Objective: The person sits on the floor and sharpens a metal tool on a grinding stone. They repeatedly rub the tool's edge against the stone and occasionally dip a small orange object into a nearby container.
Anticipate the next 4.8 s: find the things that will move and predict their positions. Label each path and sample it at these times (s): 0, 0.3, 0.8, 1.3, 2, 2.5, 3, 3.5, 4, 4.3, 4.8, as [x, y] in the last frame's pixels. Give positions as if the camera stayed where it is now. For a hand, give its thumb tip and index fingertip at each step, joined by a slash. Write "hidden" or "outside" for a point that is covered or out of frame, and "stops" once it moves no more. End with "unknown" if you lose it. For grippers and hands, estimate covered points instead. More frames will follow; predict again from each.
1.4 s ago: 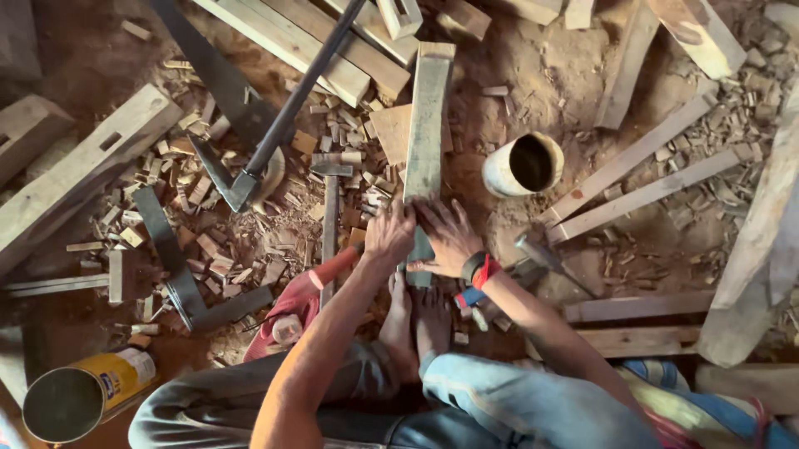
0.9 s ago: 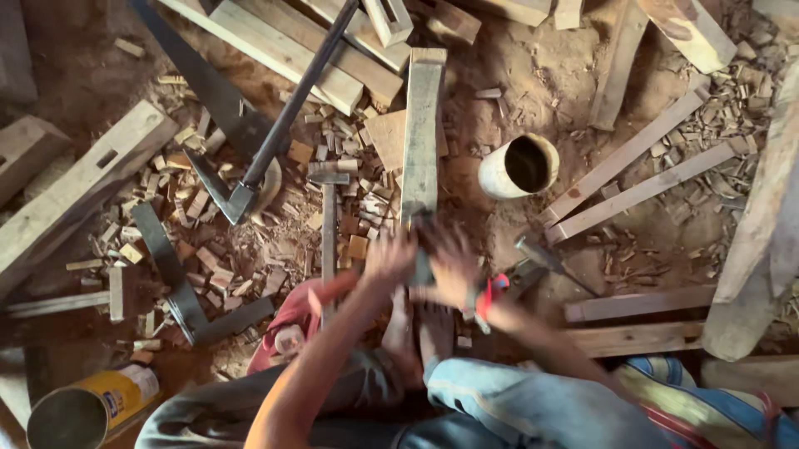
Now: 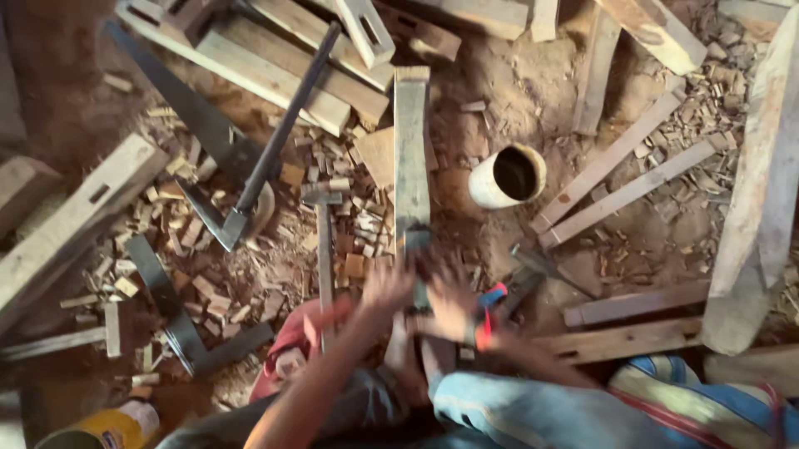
chisel with orange handle: [333, 313] [333, 275] [335, 280] [339, 303] [337, 300] [342, 285] [335, 292] [330, 310] [330, 349] [328, 298] [328, 313]
left hand: [407, 278]/[410, 255] [400, 268]/[403, 253] [404, 261]/[412, 244] [408, 271]/[412, 255] [410, 273]/[412, 257] [411, 262]/[410, 249] [403, 268]/[406, 248] [400, 276]/[401, 261] [400, 291]/[403, 264] [392, 263]/[391, 248] [391, 271]/[390, 261]
right hand: [405, 324]/[415, 258] [407, 305]/[416, 240] [410, 311]/[418, 250] [412, 317]/[421, 256] [413, 325]/[422, 260] [414, 311]/[423, 242] [411, 313]/[416, 246] [410, 318]/[417, 260] [410, 337]/[410, 273] [401, 311]/[406, 251] [396, 311]/[398, 246]

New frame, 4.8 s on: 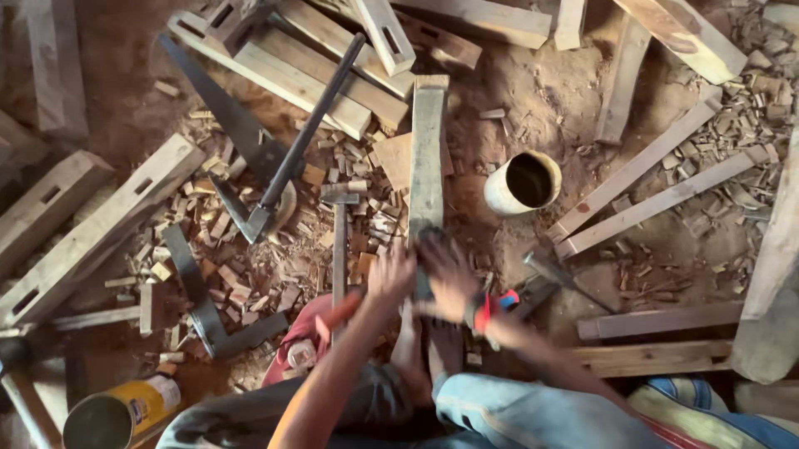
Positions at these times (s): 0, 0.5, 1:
chisel with orange handle: [343, 309] [346, 334] [344, 353]
left hand: [407, 273]/[407, 263] [408, 280]/[410, 259] [413, 311]/[418, 283]
right hand: [407, 312]/[413, 248] [412, 341]/[416, 273] [421, 360]/[424, 294]

